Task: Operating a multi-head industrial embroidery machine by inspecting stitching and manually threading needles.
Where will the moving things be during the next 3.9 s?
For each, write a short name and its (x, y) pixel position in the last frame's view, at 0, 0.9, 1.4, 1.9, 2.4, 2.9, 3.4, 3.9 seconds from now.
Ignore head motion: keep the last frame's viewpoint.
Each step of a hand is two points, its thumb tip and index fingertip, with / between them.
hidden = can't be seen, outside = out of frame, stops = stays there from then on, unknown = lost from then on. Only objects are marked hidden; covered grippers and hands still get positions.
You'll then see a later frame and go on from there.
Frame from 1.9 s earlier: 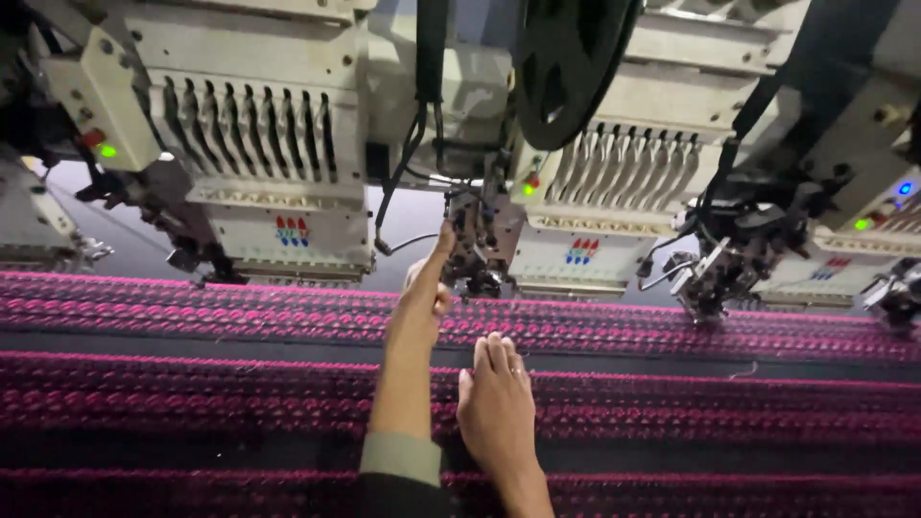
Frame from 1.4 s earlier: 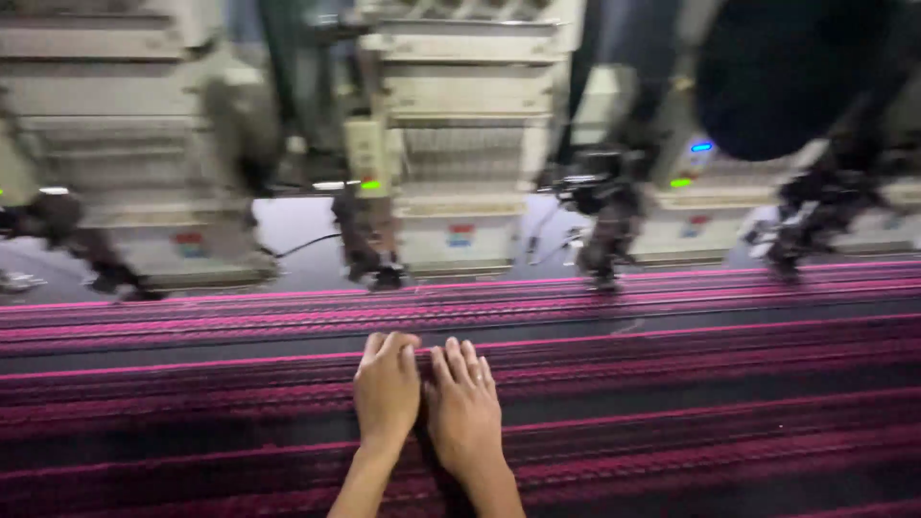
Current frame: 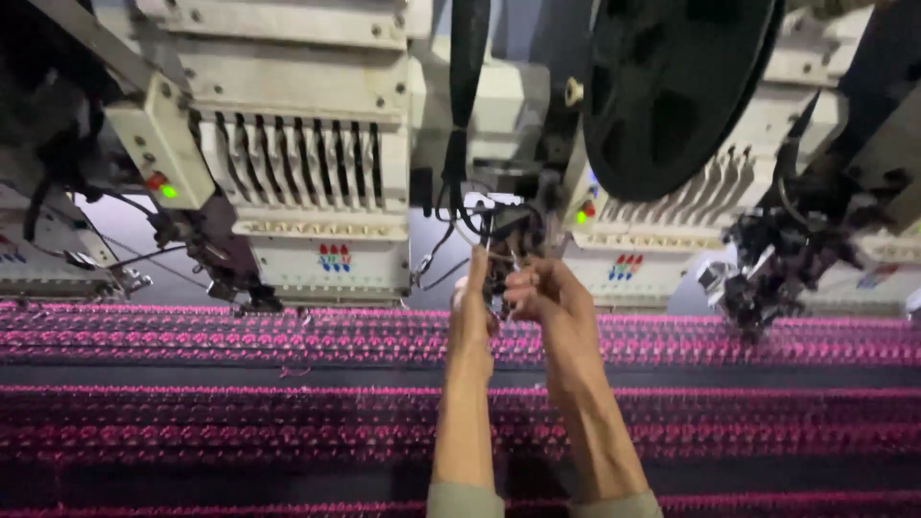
metal sequin feeder attachment: (509, 270) (533, 271) stops
metal sequin feeder attachment: (758, 288) (758, 288) (754, 289) (761, 282) (782, 275) stops
left hand: (484, 251)/(493, 278) (628, 379)/(643, 382) (676, 313)/(667, 310) (680, 297)/(678, 288) (733, 250)/(699, 283) (721, 362)/(706, 316) outside/(791, 504) outside
right hand: (527, 306)/(518, 272) (664, 375)/(640, 361) (748, 318)/(728, 304) (767, 300)/(749, 276) (765, 305)/(746, 274) (740, 331)/(737, 332) outside/(791, 504) outside

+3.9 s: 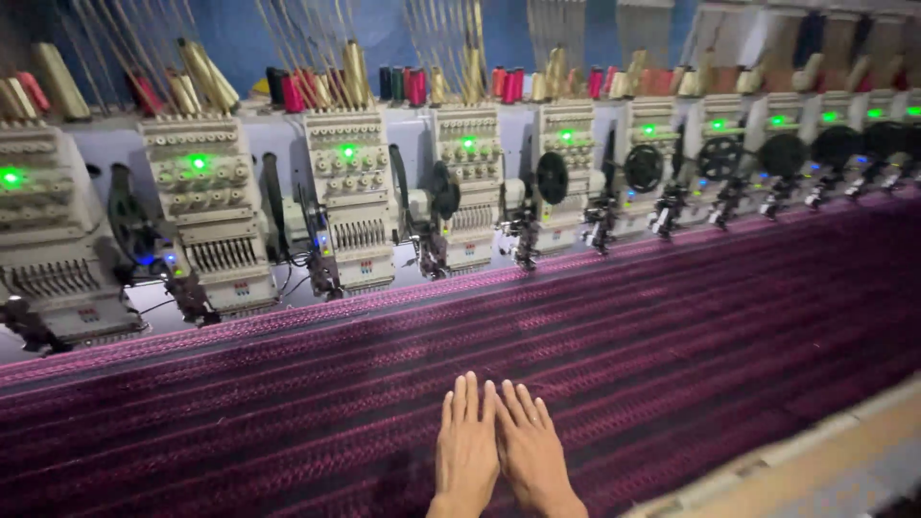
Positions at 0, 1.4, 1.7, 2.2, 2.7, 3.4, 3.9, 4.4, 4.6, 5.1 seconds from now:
metal sequin feeder attachment: hidden hidden hidden (521, 240) (521, 240) (521, 240) (424, 255) (423, 253) (420, 254) (344, 277)
left hand: (490, 425)/(487, 381) outside/(761, 487) (760, 500)/(742, 447) (695, 399)/(676, 366) (605, 361)/(588, 333) (453, 313)/(448, 305) (387, 279)/(393, 282) (392, 248)/(400, 263) (399, 248)/(404, 261) (440, 313)/(444, 314)
right hand: (496, 431)/(490, 390) outside/(759, 485) (780, 490)/(745, 449) (701, 400)/(678, 367) (605, 353)/(586, 333) (462, 285)/(454, 278) (421, 266)/(414, 259) (421, 271)/(410, 255) (420, 275)/(409, 255) (469, 311)/(458, 311)

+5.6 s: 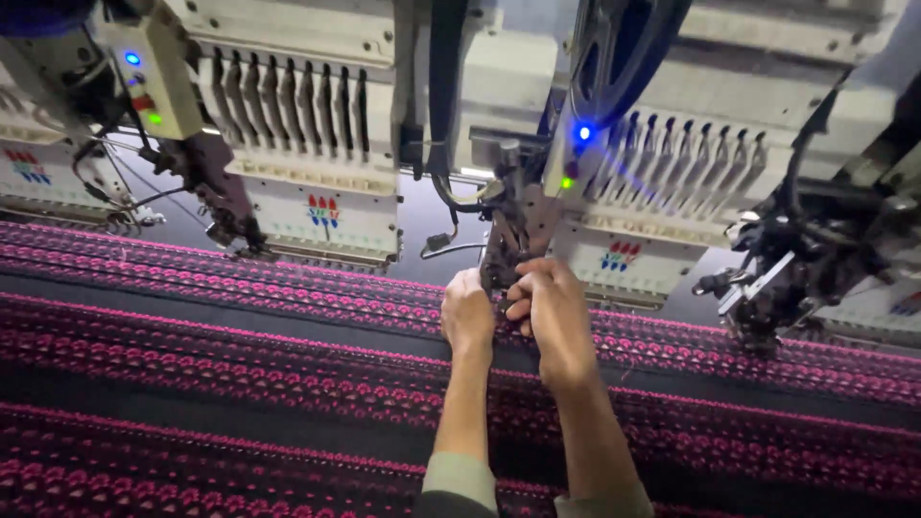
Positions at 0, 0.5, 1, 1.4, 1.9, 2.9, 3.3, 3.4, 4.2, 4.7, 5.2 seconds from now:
metal sequin feeder attachment: (511, 252) (489, 253) (463, 238) (303, 202) (303, 202) (303, 202) (303, 202) (303, 202) hidden hidden hidden
metal sequin feeder attachment: (767, 302) (767, 302) (767, 302) (767, 302) (537, 262) (523, 242) (494, 233) (488, 233) (339, 221) stops
metal sequin feeder attachment: hidden hidden hidden (796, 292) (796, 292) (796, 292) (796, 292) (796, 292) (796, 292) (675, 280) (646, 269)
left hand: (470, 272)/(481, 276) (454, 225)/(482, 264) (453, 221)/(456, 242) (462, 355)/(467, 365) (497, 270)/(505, 277) (508, 215)/(502, 236) (474, 207)/(477, 250) (467, 206)/(471, 252) (562, 356)/(578, 360) (583, 288)/(596, 292) (619, 227)/(612, 258)
right hand: (527, 281)/(519, 269) (495, 275)/(483, 244) (485, 270)/(471, 245) (542, 383)/(532, 368) (557, 274)/(544, 263) (545, 265)/(522, 259) (528, 280)/(515, 249) (505, 277)/(501, 234) (633, 377)/(610, 370) (686, 287)/(656, 282) (666, 275)/(643, 264)

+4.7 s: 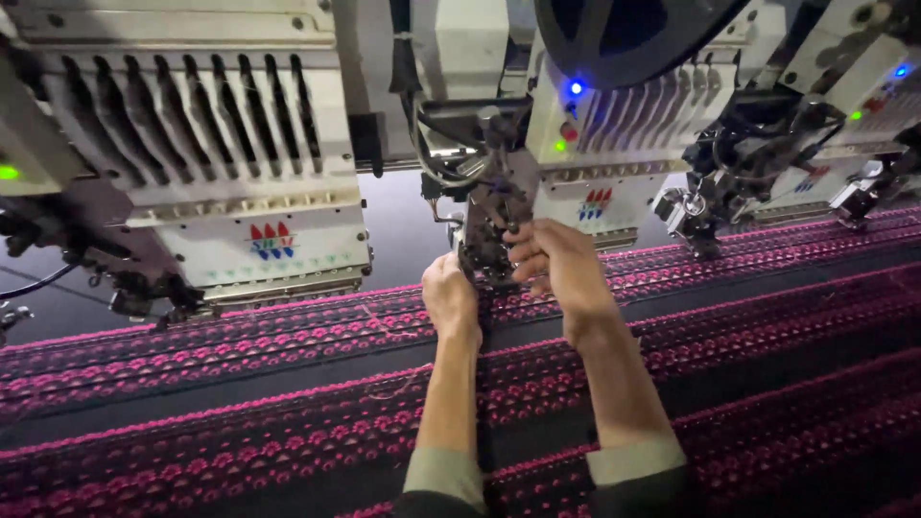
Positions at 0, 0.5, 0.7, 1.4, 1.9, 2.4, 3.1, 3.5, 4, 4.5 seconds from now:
metal sequin feeder attachment: (492, 237) (476, 229) (477, 226) (438, 228) (438, 228) hidden hidden hidden hidden hidden
left hand: (453, 255)/(469, 255) (454, 189)/(466, 219) (461, 197)/(460, 236) (473, 394)/(461, 361) outside outside unknown
right hand: (538, 230)/(512, 232) (515, 224)/(494, 218) (509, 244)/(488, 236) (475, 392)/(487, 355) outside unknown

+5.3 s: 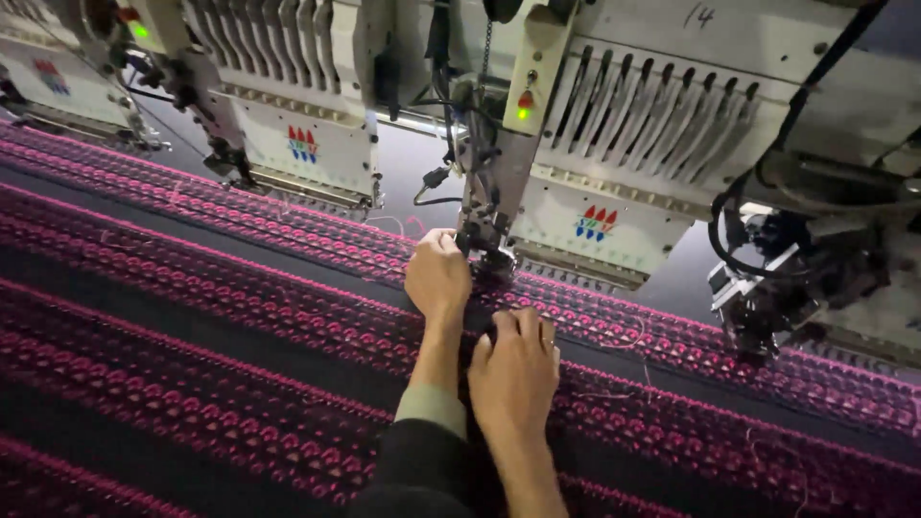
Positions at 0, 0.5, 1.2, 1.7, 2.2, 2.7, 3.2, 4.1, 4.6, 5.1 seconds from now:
metal sequin feeder attachment: (486, 230) (468, 205) (478, 206) (472, 212) (288, 169) (288, 169) (288, 169) (288, 169) hidden hidden
metal sequin feeder attachment: (755, 309) (755, 309) (755, 309) (755, 309) (755, 309) (755, 309) (533, 228) (534, 220) (331, 178) (331, 178)
metal sequin feeder attachment: hidden hidden hidden hidden (804, 320) (804, 320) (804, 320) (804, 320) (804, 320) (577, 253)
left hand: (442, 243)/(457, 237) (436, 189)/(449, 196) (426, 147)/(456, 180) (437, 189)/(451, 223) (444, 387)/(447, 334) (500, 273)/(501, 270) (505, 236)/(520, 249) (509, 203)/(509, 217) (530, 394)/(526, 340) (530, 263)/(537, 258)
right hand: (484, 338)/(493, 329) (472, 335)/(481, 321) (470, 346)/(478, 327) (483, 336)/(491, 326) (490, 379)/(508, 344) (541, 328)/(549, 302) (546, 252)/(545, 242) (591, 339)/(583, 331) (557, 387)/(586, 350) (552, 367)/(573, 338)

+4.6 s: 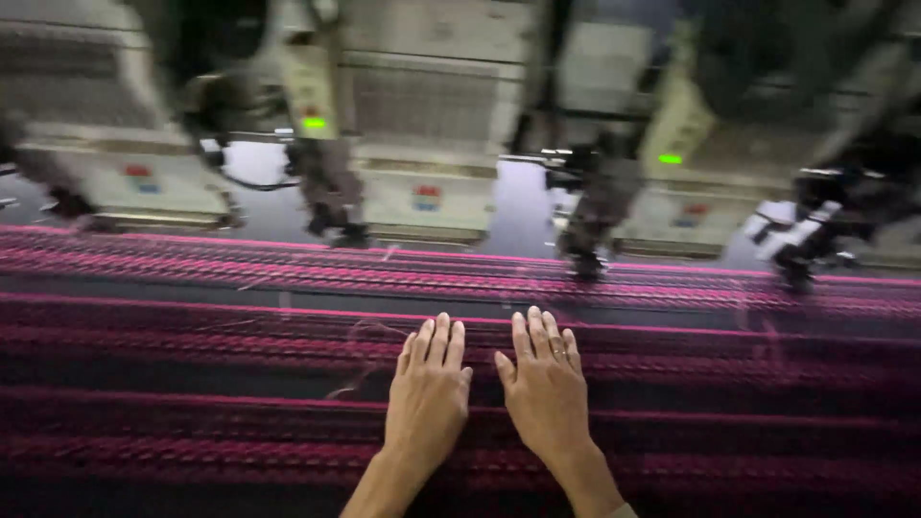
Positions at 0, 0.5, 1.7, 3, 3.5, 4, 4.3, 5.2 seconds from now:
metal sequin feeder attachment: (587, 242) (494, 231) (295, 211) (295, 211) (295, 211) (295, 211) (295, 211) hidden
metal sequin feeder attachment: (799, 252) (799, 252) (799, 252) (540, 229) (541, 225) (549, 224) (549, 224) hidden
left hand: (476, 371)/(462, 321) (454, 249)/(460, 242) (403, 234)/(408, 241) (511, 223)/(526, 249) (547, 224)/(533, 249) (530, 392)/(505, 337) outside/(524, 478) unknown
right hand: (500, 358)/(519, 318) (492, 341)/(507, 310) (481, 319)/(483, 312) (563, 237)/(544, 225) (562, 242)/(546, 229) (553, 366)/(578, 338) outside/(550, 475) unknown

